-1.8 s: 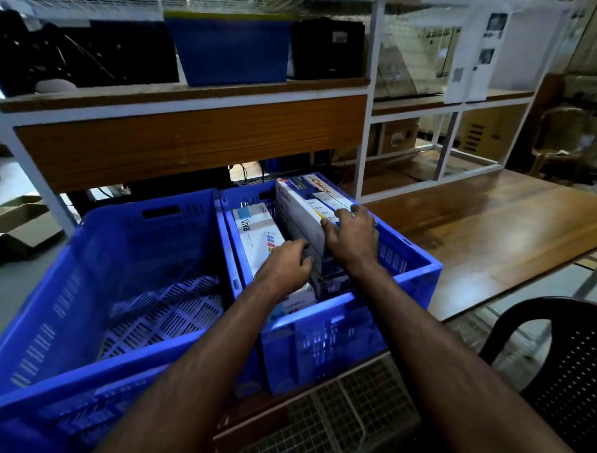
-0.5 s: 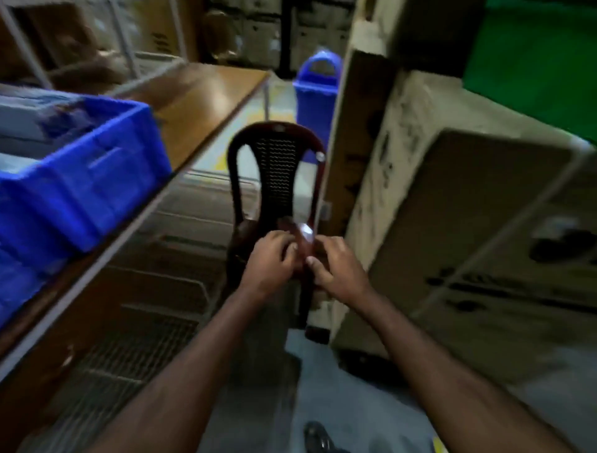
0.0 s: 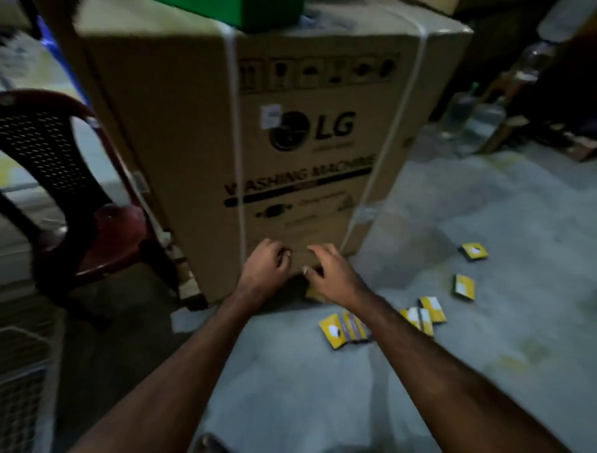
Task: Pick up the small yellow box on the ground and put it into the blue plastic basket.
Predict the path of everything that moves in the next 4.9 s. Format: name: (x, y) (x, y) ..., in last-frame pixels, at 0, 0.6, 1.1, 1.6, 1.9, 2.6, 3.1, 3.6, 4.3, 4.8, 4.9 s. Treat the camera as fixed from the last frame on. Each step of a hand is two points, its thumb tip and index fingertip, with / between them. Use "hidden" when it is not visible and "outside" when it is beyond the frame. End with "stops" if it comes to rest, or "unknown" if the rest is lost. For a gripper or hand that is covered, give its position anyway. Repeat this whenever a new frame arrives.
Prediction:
small yellow box: hidden (373, 315) (373, 315) (373, 315) (372, 313) (360, 302) (366, 304) (369, 293) (395, 237) (377, 240) (363, 246)
small yellow box: hidden (383, 315) (383, 315) (383, 315) (383, 315) (380, 315) (381, 319) (399, 301) (462, 212) (454, 199) (439, 208)
left hand: (287, 252)/(286, 253) (415, 296)/(409, 289) (404, 290)/(404, 294) (381, 315)/(373, 313) (376, 313)/(365, 314) (358, 304)/(358, 305) (365, 305)/(363, 306) (367, 292)/(365, 295) (385, 233)/(388, 238) (371, 249)/(377, 255) (356, 258)/(360, 265)
right hand: (305, 269)/(309, 247) (457, 326)/(458, 311) (432, 309)/(438, 302) (393, 324)/(402, 310) (387, 314)/(391, 305) (384, 315)/(387, 295) (390, 331)/(384, 303) (396, 308)/(400, 289) (457, 223)/(465, 195) (493, 180)/(471, 185) (480, 184)/(449, 197)

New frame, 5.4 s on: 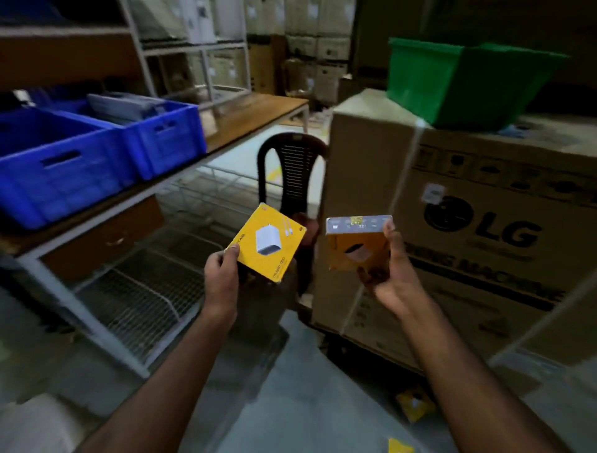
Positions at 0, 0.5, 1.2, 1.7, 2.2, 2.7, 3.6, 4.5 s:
small yellow box: (268, 242) (71, 133) (9, 117) (41, 165) (43, 151) hidden hidden hidden
small yellow box: (358, 242) (145, 126) (54, 105) (59, 146) (63, 144) hidden hidden hidden
left hand: (234, 245)/(237, 255) (29, 138)/(43, 154) outside (14, 150)/(14, 162) (16, 128)/(19, 137) (55, 132)/(53, 135) (302, 266)/(307, 257) outside
right hand: (386, 222)/(372, 229) (140, 114)/(175, 105) (42, 101)/(54, 90) (39, 135)/(56, 142) (53, 127)/(59, 129) (82, 123)/(81, 115) (337, 279)/(339, 264) outside

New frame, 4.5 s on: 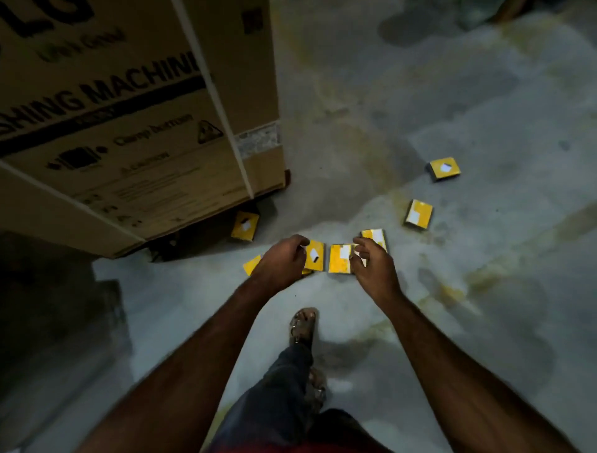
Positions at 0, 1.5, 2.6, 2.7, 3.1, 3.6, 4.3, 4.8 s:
small yellow box: (314, 256) (321, 248) (320, 247) (320, 240) (311, 197) (171, 247) outside hidden
small yellow box: (340, 259) (341, 255) (344, 249) (349, 235) (360, 165) (225, 156) outside hidden
left hand: (300, 250)/(306, 243) (320, 250)/(314, 251) (321, 246)/(316, 249) (322, 239)/(317, 241) (306, 197)/(297, 197) (141, 254)/(148, 262) outside unknown
right hand: (354, 258)/(353, 241) (342, 258)/(353, 241) (347, 246)/(354, 243) (354, 235)/(361, 235) (374, 166)/(384, 168) (247, 149)/(263, 147) outside unknown

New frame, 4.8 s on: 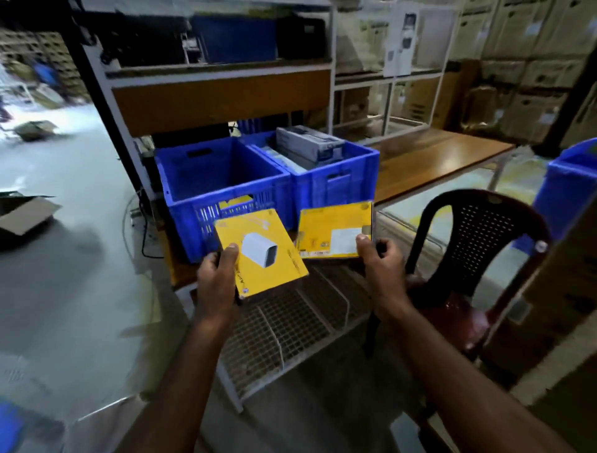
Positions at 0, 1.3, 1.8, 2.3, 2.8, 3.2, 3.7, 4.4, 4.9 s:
small yellow box: (260, 252) (211, 194) (218, 187) hidden hidden hidden hidden hidden hidden
small yellow box: (335, 231) (244, 180) (242, 181) (252, 172) stops
left hand: (235, 241)/(238, 257) (195, 181)/(186, 183) (208, 169)/(204, 169) (233, 164)/(229, 168) (333, 265)/(337, 269) outside unknown
right hand: (358, 233)/(362, 244) (252, 170)/(260, 171) (251, 165)/(254, 167) (257, 169)/(256, 158) (370, 299)/(378, 283) outside unknown

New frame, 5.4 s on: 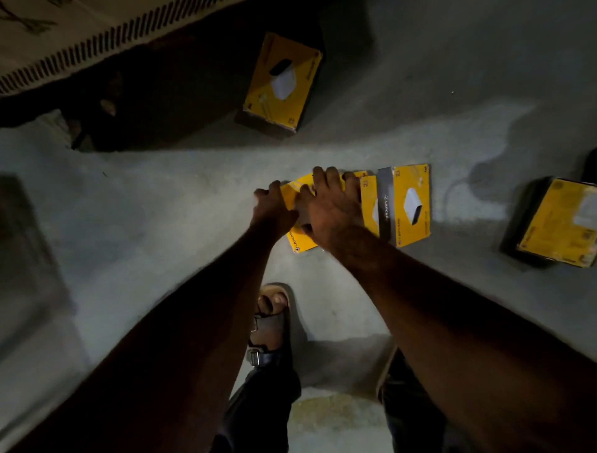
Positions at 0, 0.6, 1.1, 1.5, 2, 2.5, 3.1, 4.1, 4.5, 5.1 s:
small yellow box: (295, 211) (333, 229) (320, 241) hidden hidden hidden hidden hidden hidden hidden
small yellow box: (336, 201) (372, 205) (393, 210) hidden hidden hidden hidden hidden hidden hidden
left hand: (300, 213)/(280, 186) (319, 215)/(298, 206) (299, 231)/(280, 240) unknown
right hand: (302, 218)/(307, 183) (363, 207)/(364, 169) (410, 209)/(442, 166) unknown

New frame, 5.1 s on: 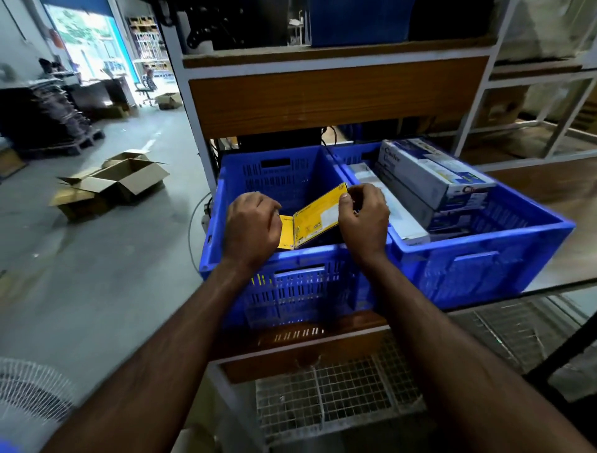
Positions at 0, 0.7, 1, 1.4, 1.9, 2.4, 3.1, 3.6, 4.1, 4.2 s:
small yellow box: (319, 218) (325, 230) (325, 230) hidden hidden hidden hidden hidden hidden hidden
left hand: (274, 212)/(275, 213) (393, 410)/(398, 377) outside unknown
right hand: (347, 196)/(348, 195) (464, 420)/(471, 396) outside unknown

